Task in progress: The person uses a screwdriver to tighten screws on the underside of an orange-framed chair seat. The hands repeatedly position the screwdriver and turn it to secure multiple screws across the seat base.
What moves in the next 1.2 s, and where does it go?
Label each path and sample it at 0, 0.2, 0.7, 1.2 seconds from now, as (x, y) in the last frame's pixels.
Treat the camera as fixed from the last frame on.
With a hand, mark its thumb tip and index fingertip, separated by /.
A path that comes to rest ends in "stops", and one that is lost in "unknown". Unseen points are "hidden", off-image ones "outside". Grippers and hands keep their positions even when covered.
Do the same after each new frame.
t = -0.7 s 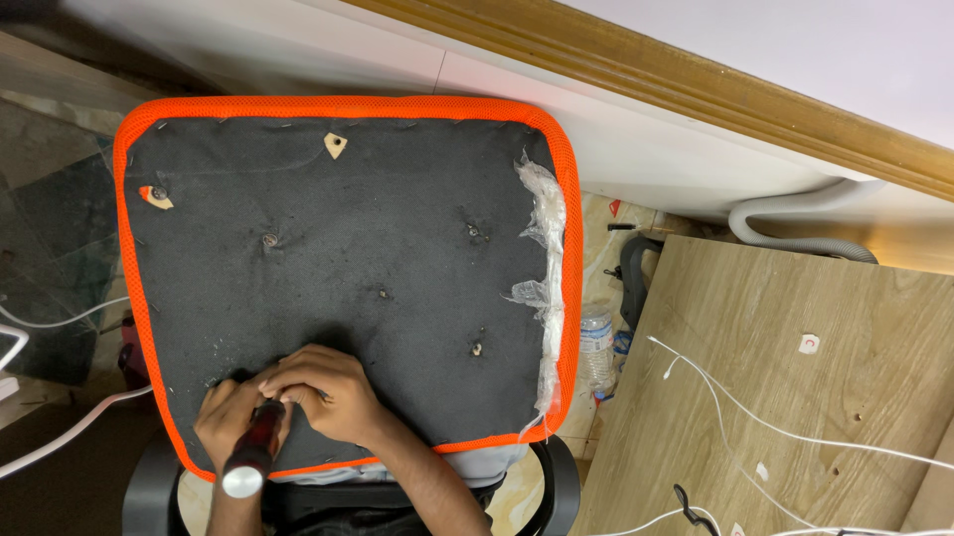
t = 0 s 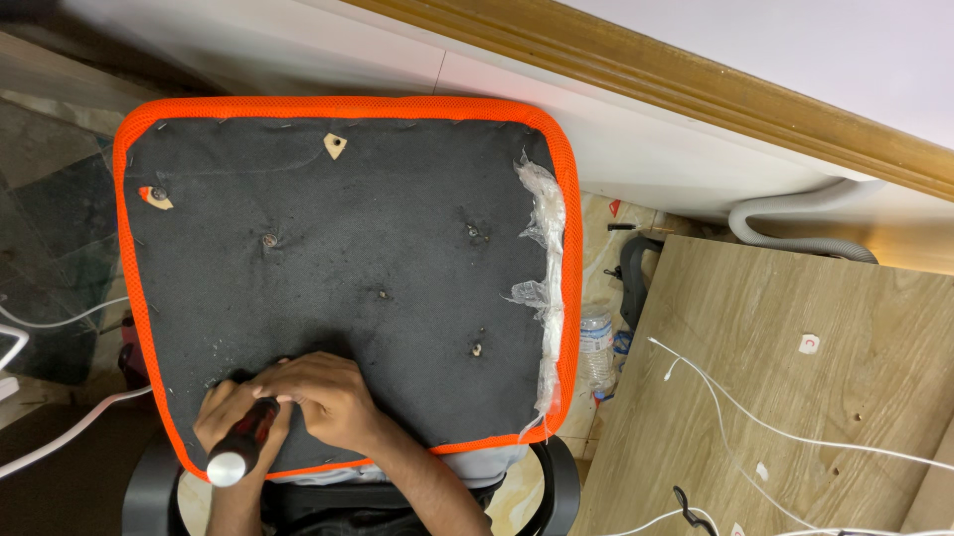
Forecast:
red and black screwdriver: (250, 429) (267, 411) (352, 359) (375, 378)
left hand: (285, 393)/(273, 394) (287, 392)/(272, 390) (262, 383)/(244, 397) (300, 387)/(283, 383)
right hand: (279, 383)/(262, 388) (289, 390)/(265, 387) (306, 377)/(295, 378) (321, 368)/(324, 361)

